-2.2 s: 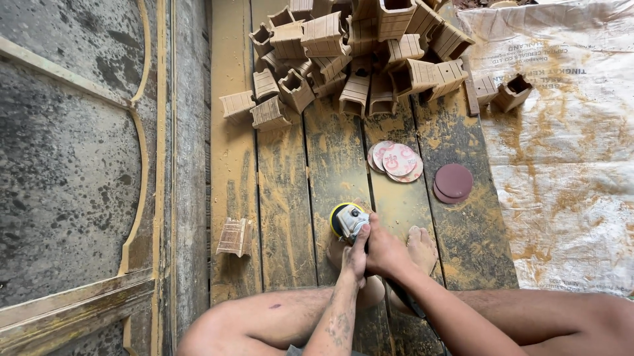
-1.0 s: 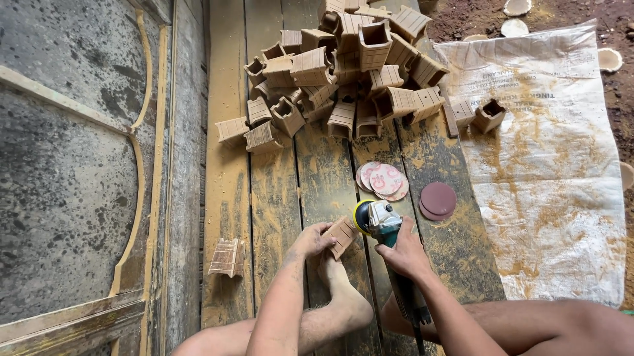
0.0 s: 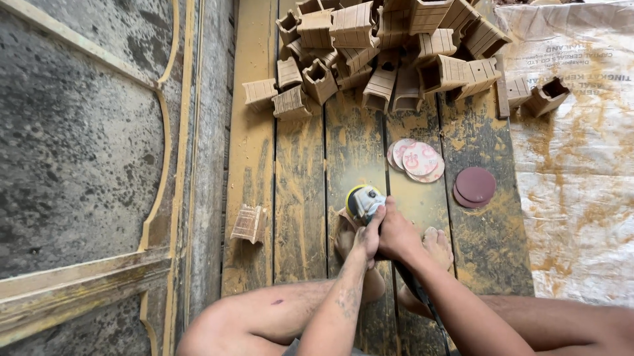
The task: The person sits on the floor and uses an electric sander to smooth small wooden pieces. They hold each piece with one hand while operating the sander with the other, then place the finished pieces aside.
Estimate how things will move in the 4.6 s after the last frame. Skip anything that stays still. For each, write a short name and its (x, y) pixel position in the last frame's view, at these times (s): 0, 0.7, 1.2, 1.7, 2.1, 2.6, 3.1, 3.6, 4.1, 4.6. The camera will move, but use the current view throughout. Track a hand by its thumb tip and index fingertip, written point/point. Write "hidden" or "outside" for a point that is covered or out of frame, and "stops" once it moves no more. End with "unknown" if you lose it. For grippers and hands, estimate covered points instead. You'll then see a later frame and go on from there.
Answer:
electric sander with yellow disc: (369, 207) (380, 220) (385, 210) (386, 205) (389, 196) (422, 193) (406, 196) (421, 193) (419, 183) (403, 197)
small hollow wooden piece: (347, 217) (347, 217) (347, 217) (347, 217) (347, 217) (319, 195) (259, 229) (251, 224) stops
small hollow wooden piece: (290, 104) (290, 104) (290, 104) (290, 104) (290, 104) (290, 104) (290, 104) (285, 101) (351, 186) (354, 211)
left hand: (388, 201)/(382, 226) (405, 216)/(397, 238) (409, 209)/(397, 233) (414, 201)/(403, 225) (389, 202)/(387, 214) (327, 205)/(302, 188) (258, 194)/(224, 191) (296, 117)/(297, 113) (338, 192)/(333, 194) (345, 216)/(335, 210)
right hand: (369, 222)/(386, 203) (380, 238)/(398, 213) (386, 230)/(404, 205) (383, 229)/(406, 200) (386, 224)/(409, 192) (408, 214)/(441, 191) (396, 215)/(425, 196) (408, 212)/(438, 193) (401, 199)/(437, 181) (388, 220)/(422, 195)

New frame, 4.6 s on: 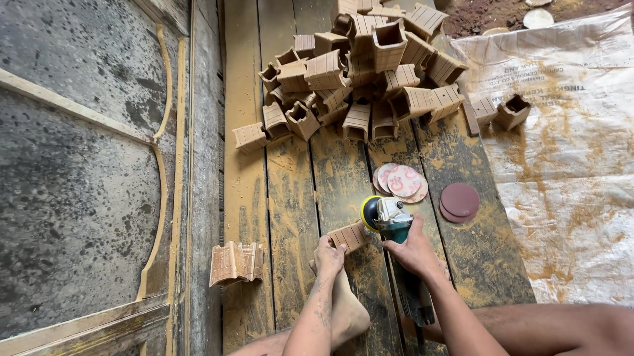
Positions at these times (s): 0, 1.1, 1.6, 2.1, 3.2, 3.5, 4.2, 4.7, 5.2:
electric sander with yellow disc: (392, 220) (343, 242) (353, 236) (351, 249) (352, 237) (357, 236) (397, 234) (380, 233) (344, 236)
left hand: (343, 245)/(332, 240) (351, 243)/(346, 243) (368, 228)/(367, 249) (387, 237)/(385, 260) (363, 230)/(369, 247) (374, 231)/(378, 253) (357, 254)/(343, 231) (344, 241)/(339, 230) (359, 223)/(357, 246)
right hand: (380, 244)/(411, 216) (344, 262)/(359, 230) (355, 258)/(370, 231) (353, 273)/(370, 243) (352, 260)/(369, 233) (368, 249)/(387, 223) (393, 261)/(418, 231) (380, 261)/(399, 229) (345, 264)/(359, 232)

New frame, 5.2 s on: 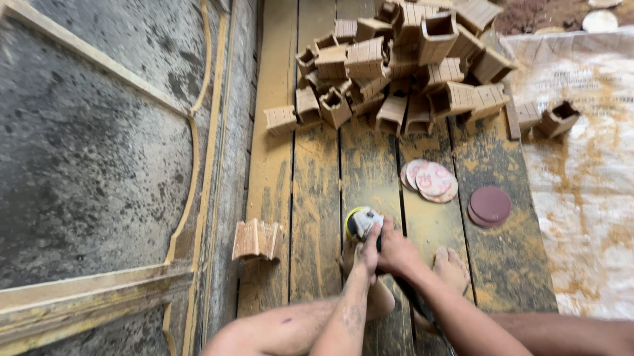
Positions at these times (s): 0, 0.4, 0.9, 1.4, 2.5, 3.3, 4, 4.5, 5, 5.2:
electric sander with yellow disc: (368, 225) (364, 225) (376, 237) (373, 238) (371, 221) (406, 218) (395, 221) (390, 232) (391, 234) (374, 244)
left hand: (386, 214)/(379, 237) (387, 215)/(381, 243) (395, 227)/(387, 251) (385, 240)/(388, 245) (391, 215)/(384, 240) (361, 234)/(356, 227) (417, 215)/(412, 243) (413, 233)/(404, 255) (403, 238)/(401, 248) (388, 248)/(392, 251)
right hand: (367, 253)/(383, 224) (364, 251)/(384, 221) (375, 260)/(397, 231) (369, 265)/(394, 232) (368, 249)/(389, 218) (401, 244)/(425, 217) (396, 238)/(415, 219) (390, 255)/(410, 226) (388, 258)/(410, 228) (375, 267)/(394, 235)

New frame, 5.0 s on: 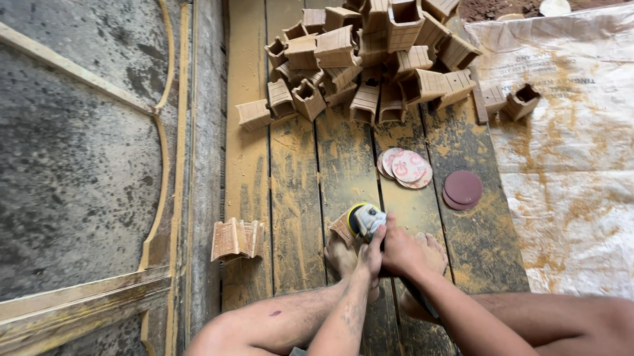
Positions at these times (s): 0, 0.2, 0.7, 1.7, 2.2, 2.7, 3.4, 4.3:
electric sander with yellow disc: (369, 222) (354, 233) (360, 226) (400, 210) (386, 211) (357, 213) (373, 221) (374, 218)
small hollow wooden piece: (343, 226) (343, 226) (343, 226) (352, 216) (350, 223) (348, 224) stops
left hand: (381, 225)/(381, 236) (368, 236)/(372, 239) (374, 228)/(378, 231) (359, 238)/(342, 206) (343, 222)/(340, 215) (375, 208)/(376, 231) (398, 221)/(389, 246) (398, 219)/(392, 240)
right hand: (367, 246)/(388, 215) (355, 256)/(372, 223) (361, 250)/(374, 228) (396, 233)/(419, 209) (385, 237)/(404, 206) (357, 241)/(377, 207) (376, 241)/(394, 217) (376, 240)/(394, 212)

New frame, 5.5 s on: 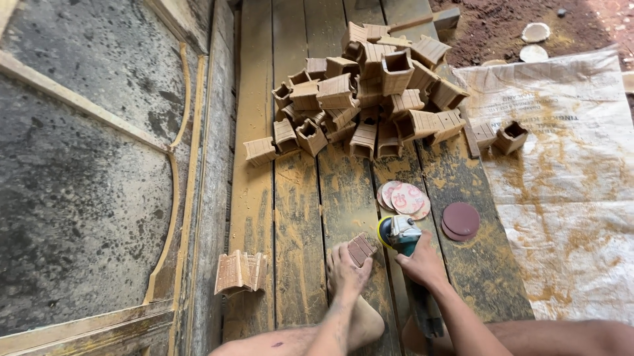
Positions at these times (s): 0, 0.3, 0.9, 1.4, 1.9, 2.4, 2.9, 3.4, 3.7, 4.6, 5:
electric sander with yellow disc: (402, 236) (403, 234) (400, 228) (385, 234) (393, 227) (401, 221) (408, 222) (412, 225) (387, 236) (354, 254) (361, 255)
small hollow wooden piece: (360, 250) (360, 258) (320, 233) (273, 269) (271, 274) (269, 279) (267, 285) stops
small hollow wooden piece: (311, 137) (311, 137) (311, 137) (311, 137) (311, 137) (314, 130) (340, 217) (355, 249) (339, 252) stops
left hand: (370, 257)/(350, 244) (359, 260)/(354, 243) (328, 245)/(306, 228) (292, 271)/(263, 258) (302, 222)/(277, 195) (312, 146)/(315, 135) (346, 233)/(349, 210) (362, 269)/(350, 235) (368, 278)/(359, 256) (365, 253)/(368, 253) (382, 250)/(376, 267)
right hand: (399, 257)/(423, 232) (397, 254)/(422, 235) (392, 247)/(420, 227) (379, 254)/(402, 234) (386, 246)/(412, 227) (392, 239)/(415, 218) (398, 241)/(425, 221) (404, 245)/(433, 223) (384, 261)/(403, 234) (354, 277)/(372, 248) (368, 262)/(380, 252)

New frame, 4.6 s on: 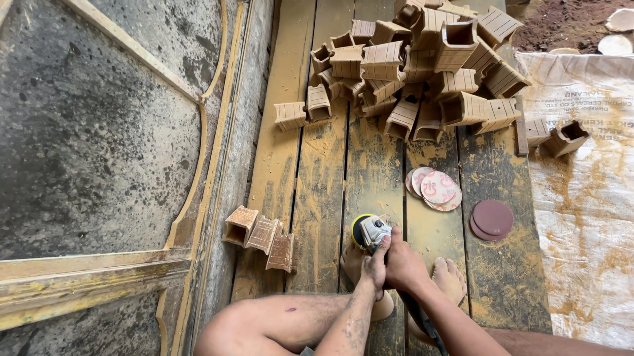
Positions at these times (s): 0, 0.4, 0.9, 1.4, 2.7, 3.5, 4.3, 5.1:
electric sander with yellow disc: (373, 234) (381, 237) (375, 246) (387, 236) (396, 235) (413, 232) (376, 235) (396, 243)
left hand: (387, 236)/(387, 237) (405, 236)/(392, 251) (406, 240)/(393, 256) (410, 234)/(402, 254) (407, 243)/(403, 252) (361, 239)/(362, 233) (391, 238)/(395, 245) (423, 240)/(407, 260)
right hand: (371, 258)/(393, 232) (389, 245)/(401, 238) (378, 269)/(395, 242) (386, 251)/(404, 236) (393, 257)/(418, 231) (410, 257)/(433, 234) (377, 259)/(399, 229) (401, 255)/(415, 245)

